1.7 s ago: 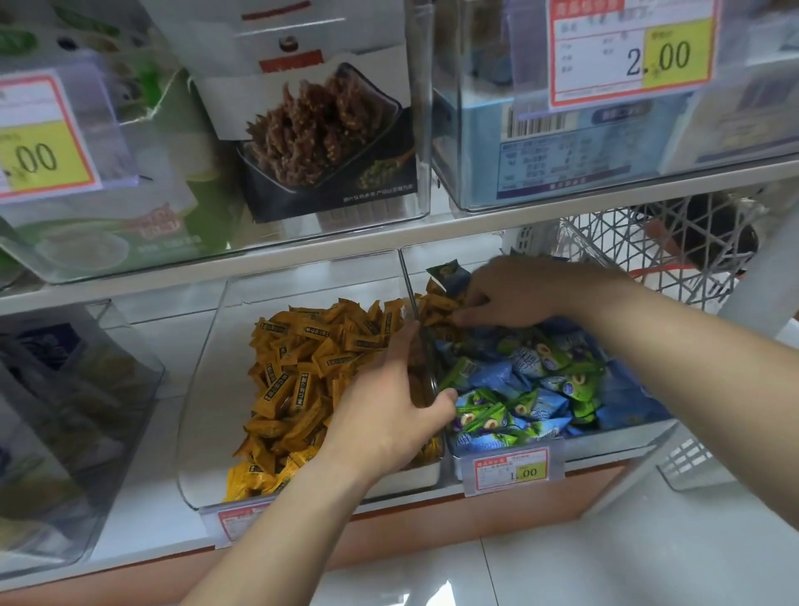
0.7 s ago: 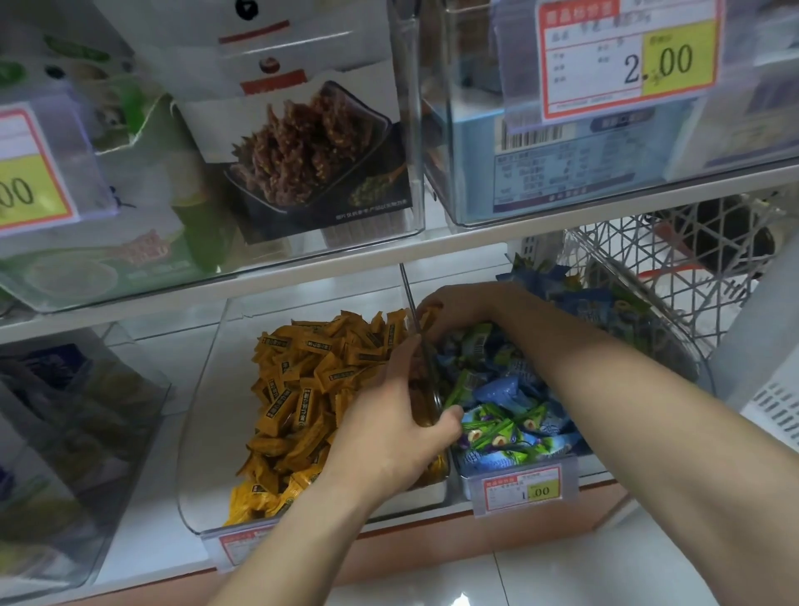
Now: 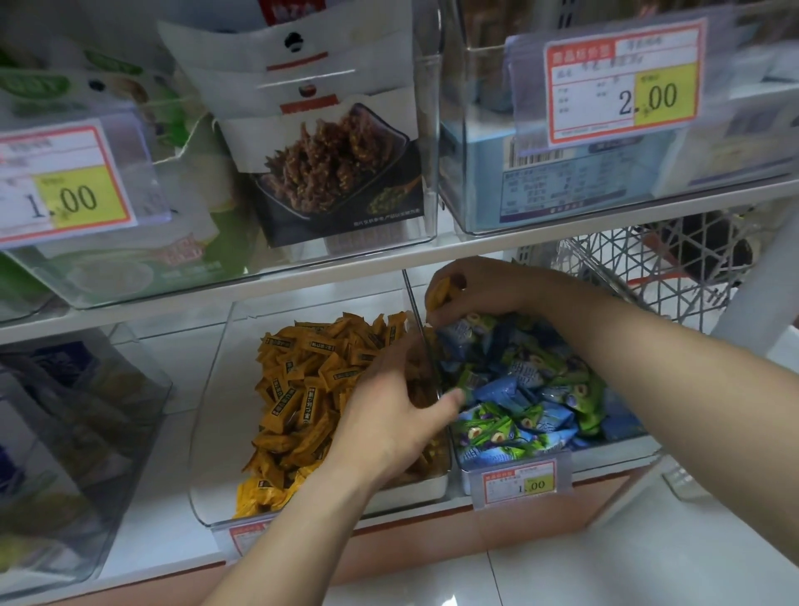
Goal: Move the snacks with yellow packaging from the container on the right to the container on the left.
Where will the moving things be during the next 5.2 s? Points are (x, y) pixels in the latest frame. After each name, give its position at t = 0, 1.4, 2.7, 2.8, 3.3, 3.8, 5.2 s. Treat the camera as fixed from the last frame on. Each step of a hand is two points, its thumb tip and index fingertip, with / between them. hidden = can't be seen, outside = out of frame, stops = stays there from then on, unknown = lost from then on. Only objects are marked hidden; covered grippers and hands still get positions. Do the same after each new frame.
handful of yellow snack packets: (439, 292) (563, 294) (492, 302) (430, 310) hidden hidden hidden
yellow snack packet: hidden (495, 308) (398, 315) (354, 341) hidden hidden hidden
handful of yellow snack packets: hidden hidden hidden hidden (442, 344) (453, 339) (456, 298)
left hand: (468, 392)/(438, 338) (537, 378)/(501, 315) (443, 323)/(407, 300) (392, 349)/(354, 323) (351, 368)/(337, 331) (467, 398)/(427, 327) (463, 381)/(423, 326)
right hand: (427, 321)/(428, 310) (534, 290)/(537, 290) (469, 290)/(465, 283) (403, 302)/(401, 296) (395, 306)/(390, 294) (456, 353)/(467, 351) (461, 281)/(456, 273)

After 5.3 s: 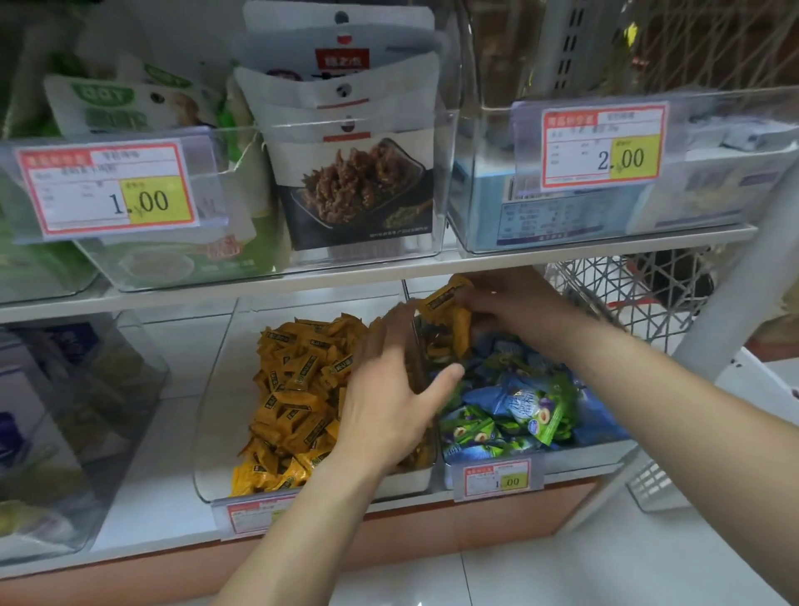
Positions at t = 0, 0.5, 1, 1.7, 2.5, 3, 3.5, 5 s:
handful of yellow snack packets: (448, 310) (337, 341) hidden hidden hidden hidden hidden hidden
yellow snack packet: hidden hidden hidden hidden (404, 337) (331, 344) hidden hidden
left hand: (458, 365)/(416, 301) (376, 339)/(351, 311) (432, 378)/(409, 340) (450, 390)/(427, 360) (430, 341)/(410, 292) (347, 347)/(336, 313) (447, 383)/(426, 345) (446, 381)/(430, 348)
right hand: (457, 295)/(449, 289) (363, 313)/(354, 329) (426, 354)/(434, 343) (431, 356)/(428, 356) (408, 308)/(407, 318) (398, 310)/(384, 302) (421, 348)/(418, 313) (421, 351)/(417, 340)

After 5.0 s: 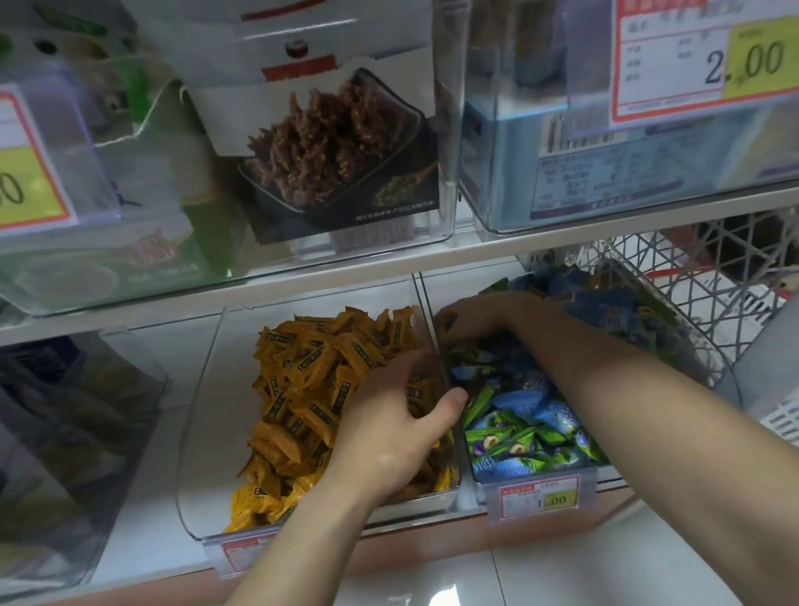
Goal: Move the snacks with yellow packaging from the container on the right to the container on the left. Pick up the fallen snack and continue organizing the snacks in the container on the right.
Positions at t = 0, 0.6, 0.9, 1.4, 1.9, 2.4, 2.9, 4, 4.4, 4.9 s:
handful of yellow snack packets: hidden (438, 300) (458, 298) (508, 367) (513, 371) (514, 374) (518, 364) (465, 342) hidden hidden
left hand: (468, 390)/(446, 348) (473, 391)/(449, 347) (473, 393)/(446, 353) (518, 387)/(496, 329) (527, 378)/(523, 332) (531, 381)/(518, 339) (523, 369)/(517, 340) (452, 342)/(449, 325) (353, 431)/(336, 385) outside
right hand: (437, 344)/(432, 331) (431, 330)/(442, 319) (444, 329)/(445, 307) (528, 391)/(487, 315) (569, 346)/(524, 319) (564, 340)/(513, 345) (539, 359)/(536, 352) (483, 323)/(484, 321) (403, 418)/(405, 375) outside

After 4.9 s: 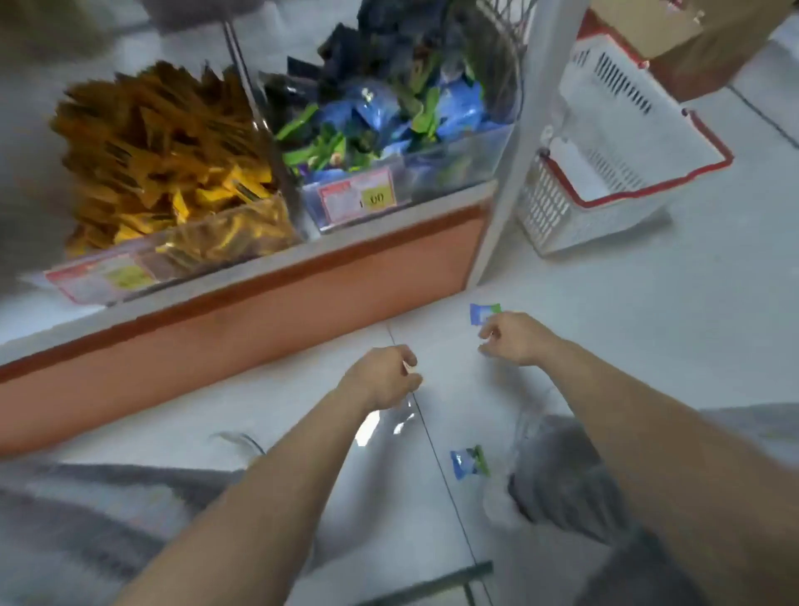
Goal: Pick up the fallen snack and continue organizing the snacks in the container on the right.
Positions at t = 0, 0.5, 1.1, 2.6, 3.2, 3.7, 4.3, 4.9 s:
blue and green snack packet: (484, 314) (479, 311) (441, 353) hidden hidden hidden hidden hidden
blue and green snack packet: (468, 462) (471, 450) (406, 354) hidden hidden hidden hidden hidden
left hand: (419, 377)/(414, 368) (465, 457)/(461, 433) (408, 366)/(403, 356) (357, 43)/(368, 24) (392, 17)/(404, 5) outside (351, 10)/outside (356, 4)/(376, 1)
right hand: (482, 351)/(483, 342) (480, 327)/(481, 304) (427, 352)/(444, 352) (343, 86)/(358, 46) (360, 72)/(395, 19) (326, 89)/(345, 34) (331, 92)/(353, 37) (331, 91)/(353, 35)

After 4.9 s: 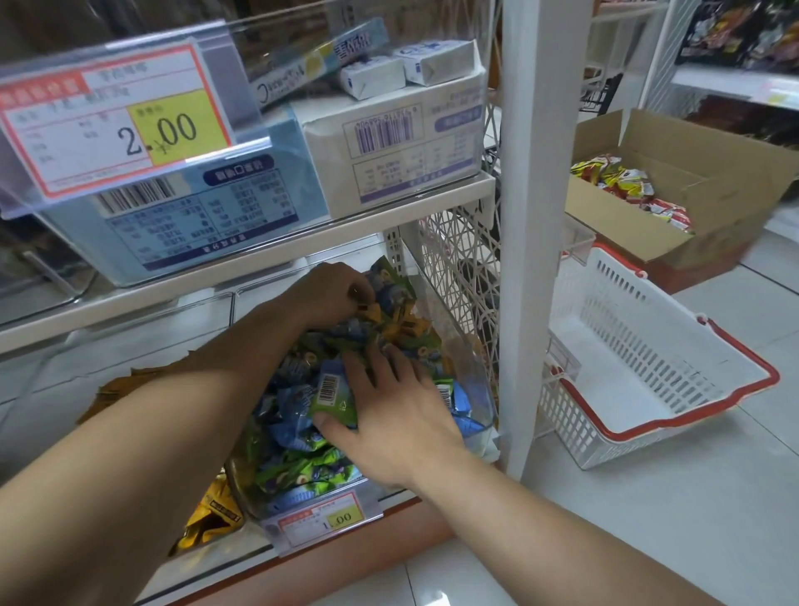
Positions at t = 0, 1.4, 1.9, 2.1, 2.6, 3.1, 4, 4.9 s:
handful of yellow snack packets: (372, 312) (361, 282) (317, 314) (316, 317) (303, 334) (290, 350) (103, 430) hidden
left hand: (358, 305)/(376, 298) (359, 279)/(363, 268) (319, 305)/(328, 299) (327, 332)/(331, 319) (333, 329)/(338, 316) (316, 360)/(314, 324) (144, 429)/(129, 390) (325, 321)/(315, 316)
right hand: (320, 412)/(349, 346) (368, 350)/(382, 324) (319, 338)/(326, 317) (317, 355)/(329, 329) (351, 372)/(330, 372) (365, 343)/(346, 326) (183, 387)/(187, 383) (272, 425)/(292, 369)

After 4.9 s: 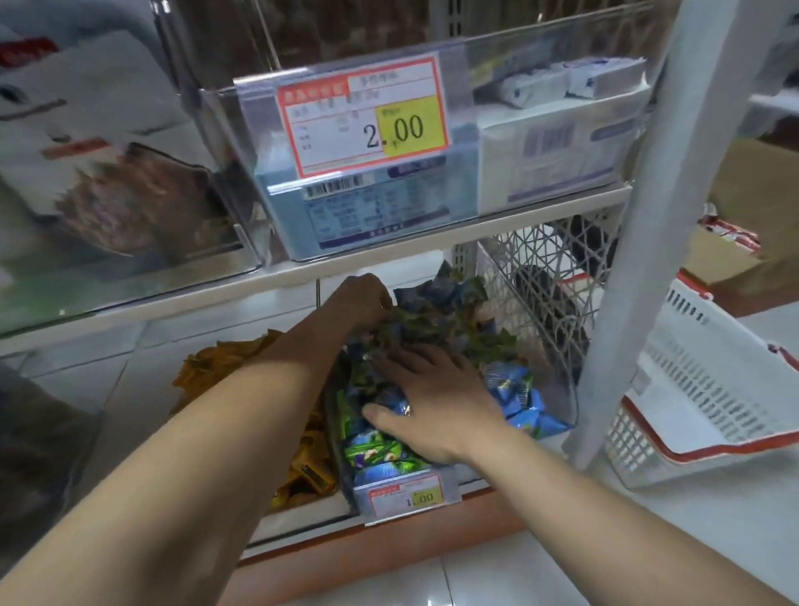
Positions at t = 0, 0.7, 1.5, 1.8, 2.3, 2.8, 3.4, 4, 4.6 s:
yellow snack packet: (383, 301) (397, 323) hidden hidden hidden hidden hidden hidden hidden
handful of yellow snack packets: hidden hidden (444, 365) (444, 365) (458, 331) (511, 324) (458, 361) (471, 341) (506, 325)
left hand: (397, 313)/(386, 307) (374, 308)/(376, 304) (437, 323)/(433, 311) (428, 328)/(429, 310) (416, 278)/(419, 279) (472, 365)/(466, 347) (424, 319)/(424, 325) (415, 296)/(414, 299) (450, 314)/(456, 315)
right hand: (365, 403)/(374, 353) (415, 342)/(414, 291) (458, 362)/(463, 367) (457, 363)/(463, 367) (470, 337)/(473, 336) (511, 329)/(509, 306) (461, 369)/(461, 351) (469, 349)/(470, 320) (513, 320)/(503, 308)

